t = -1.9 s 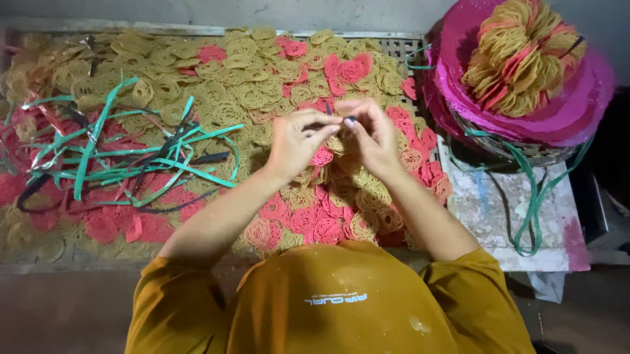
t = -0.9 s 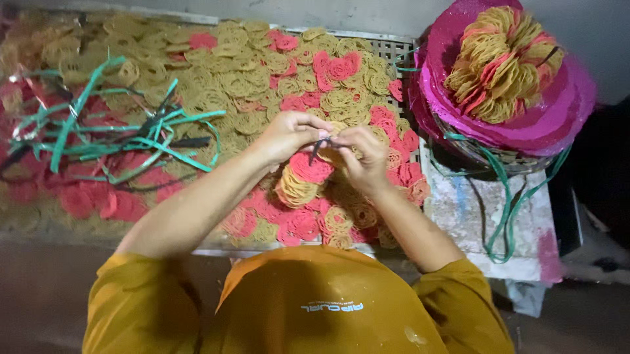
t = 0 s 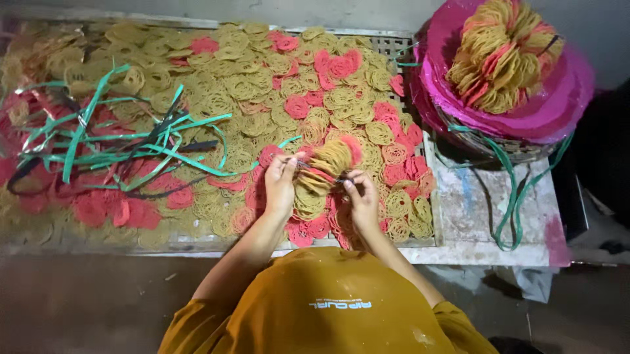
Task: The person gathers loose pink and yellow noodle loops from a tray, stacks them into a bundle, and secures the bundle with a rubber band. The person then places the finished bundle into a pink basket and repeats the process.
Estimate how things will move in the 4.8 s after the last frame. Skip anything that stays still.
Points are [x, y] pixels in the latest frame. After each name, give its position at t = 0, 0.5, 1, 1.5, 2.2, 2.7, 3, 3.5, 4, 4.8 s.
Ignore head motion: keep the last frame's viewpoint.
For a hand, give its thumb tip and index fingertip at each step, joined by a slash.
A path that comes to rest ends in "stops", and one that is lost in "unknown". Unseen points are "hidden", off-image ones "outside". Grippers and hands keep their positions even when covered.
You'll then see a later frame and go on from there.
tied yellow and pink noodle bundle: [321, 175] [329, 148] [344, 152] [327, 155] [326, 149] [322, 156] [323, 154] [322, 143] [280, 148] [269, 146]
left hand: [297, 155]/[301, 154] [303, 128]/[306, 127] [344, 121]/[349, 123] [345, 120]/[347, 119] [340, 117]/[349, 109] [332, 128]/[336, 123] [327, 123]/[332, 119] [305, 122]/[308, 121] [245, 120]/[238, 114] [223, 130]/[243, 131]
right hand: [347, 179]/[352, 182] [369, 147]/[372, 151] [358, 108]/[362, 108] [355, 120]/[351, 108] [355, 114]/[359, 113] [339, 133]/[344, 124] [339, 128]/[339, 123] [339, 130]/[348, 131] [349, 151]/[351, 149] [281, 127]/[285, 84]

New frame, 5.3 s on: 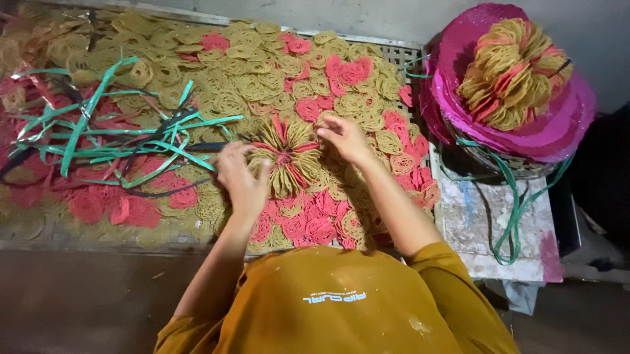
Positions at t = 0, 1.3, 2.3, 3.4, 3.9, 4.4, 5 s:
tied yellow and pink noodle bundle: [283, 157] [305, 146] [513, 88] [503, 120] [498, 121] [476, 237] [467, 235]
tied yellow and pink noodle bundle: [514, 74] [514, 74] outside [560, 65] [562, 60] [562, 204] [523, 222]
left hand: [271, 164]/[251, 148] [273, 113]/[319, 126] [588, 106]/[606, 64] [594, 21]/[555, 38] [589, 32]/[574, 56] [570, 181]/[560, 169] [566, 224]/[566, 194]
right hand: [314, 129]/[315, 113] [379, 125]/[369, 123] outside outside outside/[614, 75] outside/[611, 223] outside

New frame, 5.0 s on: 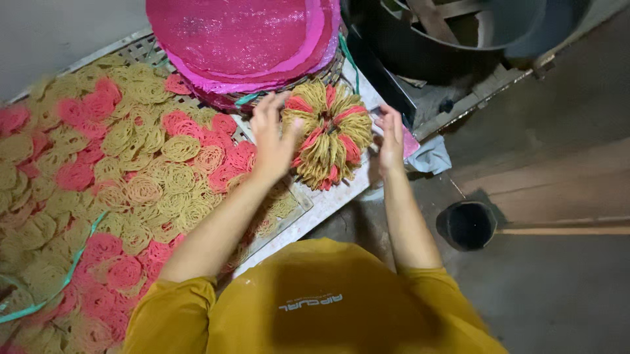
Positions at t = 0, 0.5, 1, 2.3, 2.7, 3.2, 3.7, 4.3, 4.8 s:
tied yellow and pink noodle bundle: [328, 123] [324, 113] [290, 121] outside stops
bunch of green and mixed plastic strips: [20, 300] [20, 300] [20, 300] [20, 300] outside outside outside stops
left hand: [302, 119]/[287, 91] [331, 151]/[325, 115] [157, 215]/[130, 185] outside outside outside outside outside outside
right hand: [387, 105]/[379, 96] [355, 108]/[352, 88] [311, 143]/[313, 115] outside outside outside outside outside outside

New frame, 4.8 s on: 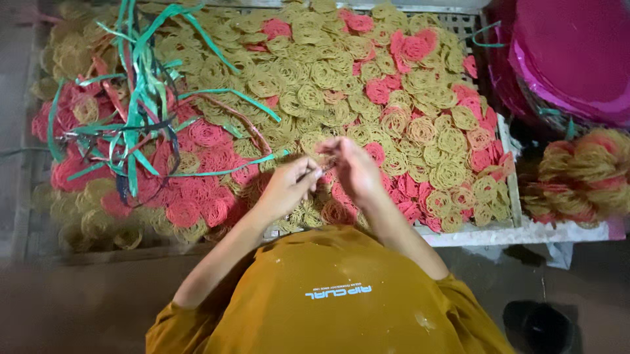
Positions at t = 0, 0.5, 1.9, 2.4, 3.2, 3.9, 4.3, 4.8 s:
thin dark plastic strip: [320, 169] [294, 159] hidden [117, 158] stops
long black plastic strip: [133, 130] [133, 130] outside [323, 172] [366, 161] [347, 171] [350, 164] [358, 162]
left hand: [316, 175]/[316, 178] [187, 177]/[188, 180] [40, 8]/outside [289, 186]/[288, 188] [346, 184]/[358, 187] [335, 171]/[339, 164] [347, 152]/[350, 137] [334, 146]/[340, 117]
right hand: [348, 144]/[333, 148] [422, 129]/[415, 132] [332, 128]/[326, 127] [390, 118]/[376, 128] [415, 128]/[396, 115] [348, 163]/[349, 162] [355, 166]/[359, 166] [360, 166]/[365, 156]

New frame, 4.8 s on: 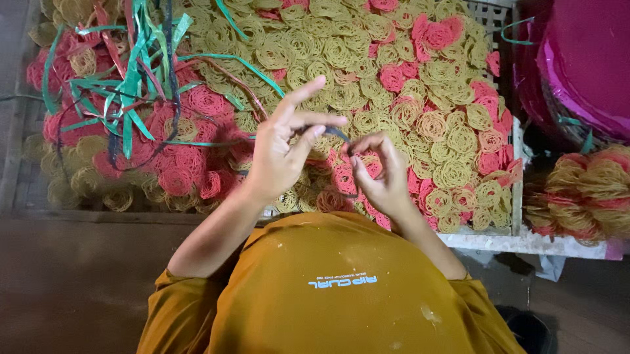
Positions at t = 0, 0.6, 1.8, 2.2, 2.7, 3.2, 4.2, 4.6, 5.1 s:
long black plastic strip: [349, 152] [457, 141] [320, 129] [313, 131] [292, 125] [299, 144] [364, 124] [361, 129] [424, 101]
left hand: [324, 131]/[332, 98] [307, 137]/[323, 118] [269, 68]/[282, 72] [275, 67]/[254, 55] [355, 151]/[363, 127] [355, 155]/[357, 146] [356, 117]/[362, 118] [354, 117]/[353, 114] unknown
right hand: [352, 157]/[358, 147] [575, 111]/[573, 103] [402, 147]/[399, 134] [385, 147]/[387, 144] [376, 146]/[381, 143] [386, 155]/[387, 148] [387, 139]/[392, 130] [385, 126]/[375, 122] [614, 97]/[588, 99]

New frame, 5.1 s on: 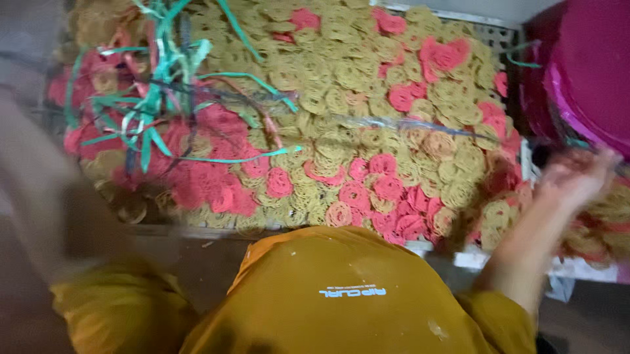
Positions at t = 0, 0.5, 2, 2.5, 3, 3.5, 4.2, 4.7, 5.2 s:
long black plastic strip: [433, 128] [435, 165] [404, 160] [404, 166] [402, 157] [421, 158] [412, 150] [418, 152] [419, 154]
yellow noodle loop: hidden hidden [343, 165] [352, 173] [374, 190] [384, 185] stops
yellow noodle loop: hidden hidden hidden hidden [344, 155] [333, 150] [347, 167] [380, 166] [389, 185]
right hand: [621, 134]/[595, 135] [487, 112]/[477, 116] [362, 169]/[365, 169] [358, 178]/[362, 175] [379, 193]/[378, 174] [392, 175]/[390, 170] [359, 174]/[361, 171] [388, 165]/[383, 174] [401, 180]/[408, 169]

